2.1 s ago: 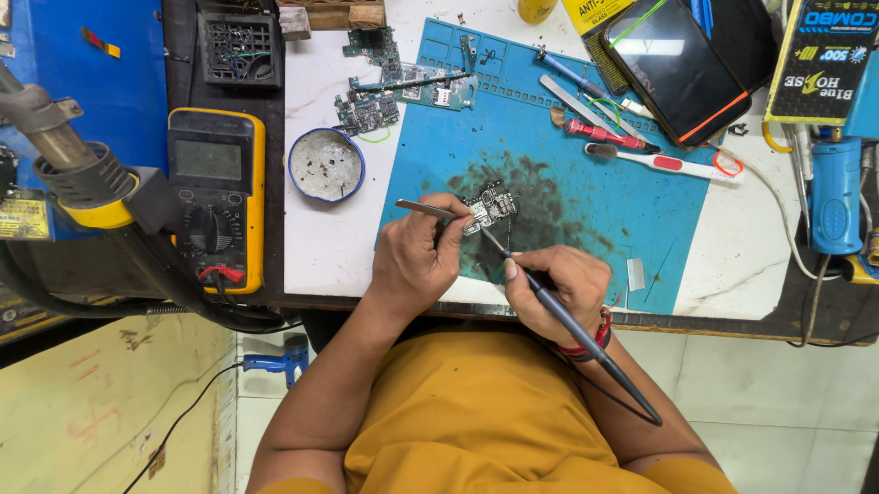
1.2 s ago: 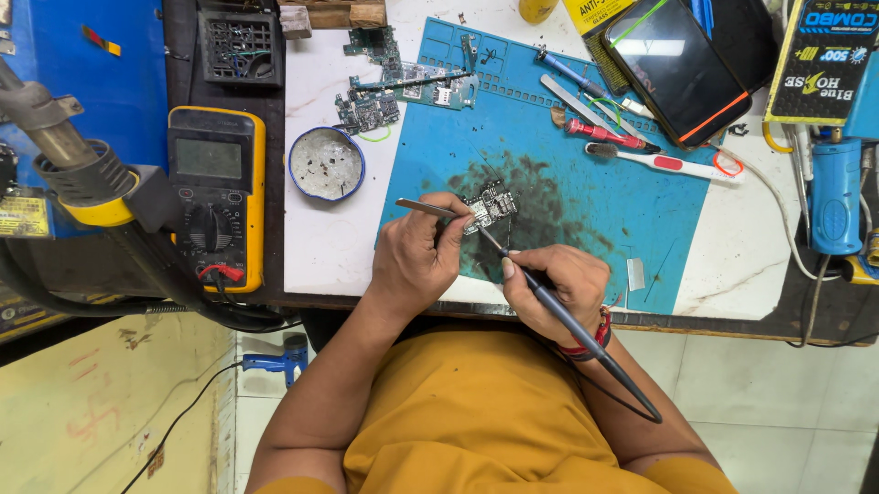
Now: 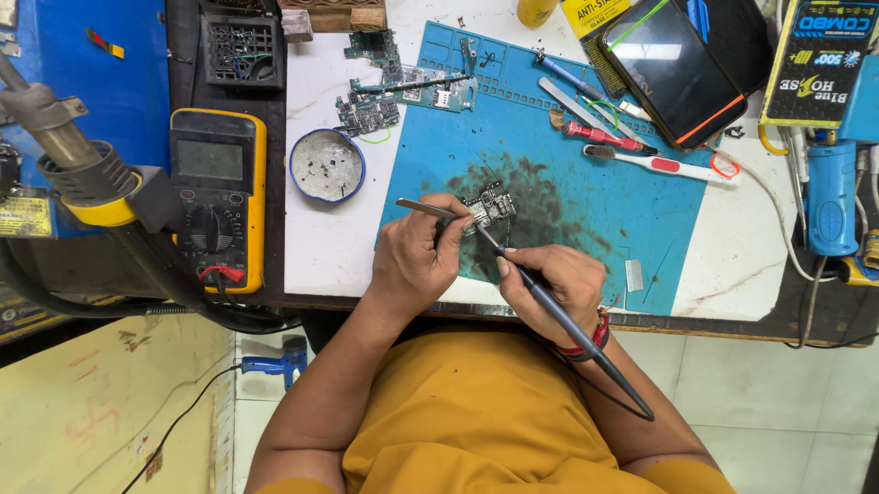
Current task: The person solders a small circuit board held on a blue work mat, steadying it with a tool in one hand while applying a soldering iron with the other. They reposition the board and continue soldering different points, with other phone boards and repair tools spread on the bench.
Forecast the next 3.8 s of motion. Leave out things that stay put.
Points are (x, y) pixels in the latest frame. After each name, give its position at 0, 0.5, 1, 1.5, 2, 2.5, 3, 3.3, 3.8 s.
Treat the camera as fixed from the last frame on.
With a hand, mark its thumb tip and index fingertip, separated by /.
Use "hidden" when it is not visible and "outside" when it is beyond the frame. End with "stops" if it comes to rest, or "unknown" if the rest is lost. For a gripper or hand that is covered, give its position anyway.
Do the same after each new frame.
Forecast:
small phone circuit board: (489, 207) (483, 210) (472, 214) stops
metal tweezers: (430, 210) (408, 205) (419, 203) (423, 211) stops
dark blue soldering iron: (549, 305) (549, 299) (520, 286) (559, 290) (560, 300) (557, 301) stops
left hand: (468, 216)/(460, 209) (451, 205)/(442, 196) (458, 216)/(450, 208) stops
right hand: (503, 262)/(512, 254) (507, 252)/(513, 233) (487, 256)/(497, 215) (519, 252)/(528, 242) (512, 259)/(525, 258) (512, 260)/(523, 255) stops

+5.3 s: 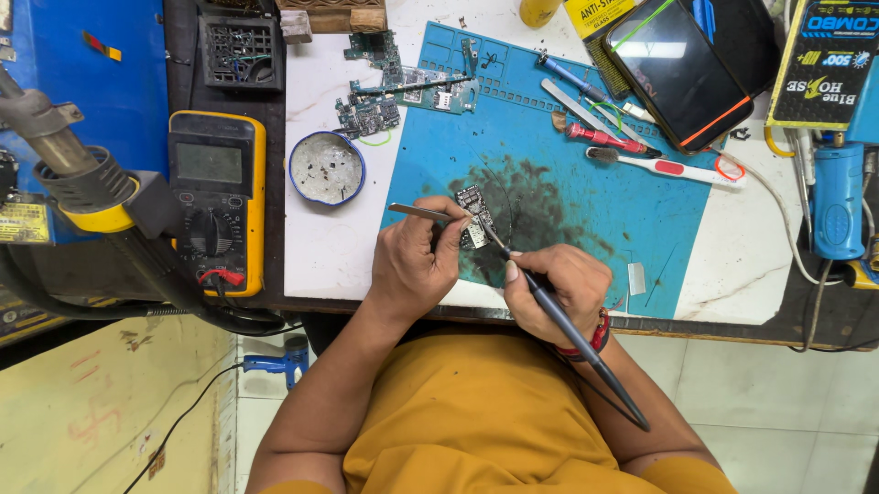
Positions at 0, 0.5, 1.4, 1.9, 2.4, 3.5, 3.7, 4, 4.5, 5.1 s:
metal tweezers: (424, 213) (424, 213) (423, 213) (423, 213) (424, 212) (431, 199) (429, 206) (408, 211) (379, 213) (424, 214)
dark blue soldering iron: (552, 309) (553, 310) (555, 311) (557, 310) (560, 309) (532, 297) (545, 281) (531, 271) (507, 255) (570, 299)
left hand: (464, 218)/(455, 209) (463, 218)/(455, 211) (463, 218)/(454, 209) (463, 218)/(454, 209) (463, 218)/(454, 209) (465, 209)/(457, 200) (464, 213)/(455, 204) (454, 215)/(445, 206) (438, 214)/(422, 203) (472, 223)/(463, 214)
right hand: (514, 264)/(521, 261) (517, 266)/(524, 263) (519, 266)/(527, 265) (523, 264)/(530, 263) (526, 262)/(532, 261) (494, 256)/(494, 238) (510, 255)/(527, 219) (499, 248)/(513, 212) (466, 248)/(505, 193) (525, 259)/(536, 247)

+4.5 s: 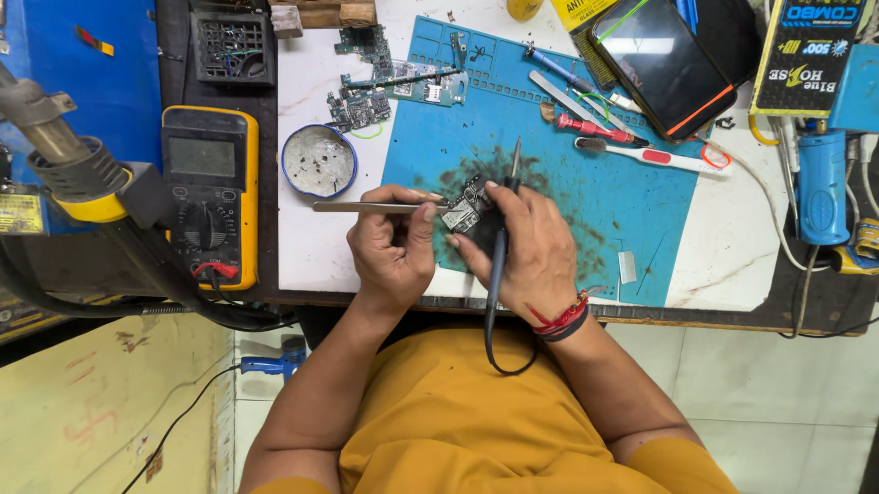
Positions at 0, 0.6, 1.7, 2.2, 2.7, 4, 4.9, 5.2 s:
metal tweezers: (372, 207) (418, 208) stops
dark blue soldering iron: (500, 247) (563, 289) (561, 293) (559, 293) (560, 291) (566, 292) (558, 294) (559, 295)
left hand: (431, 207)/(415, 196) (465, 216)/(456, 207) (461, 214)/(452, 205) stops
right hand: (460, 241)/(496, 186) (518, 250)/(528, 239) (509, 251)/(517, 244) (507, 252)/(514, 247) (508, 250)/(514, 245) (514, 250)/(521, 245) (505, 256)/(511, 249) (506, 253)/(514, 249)

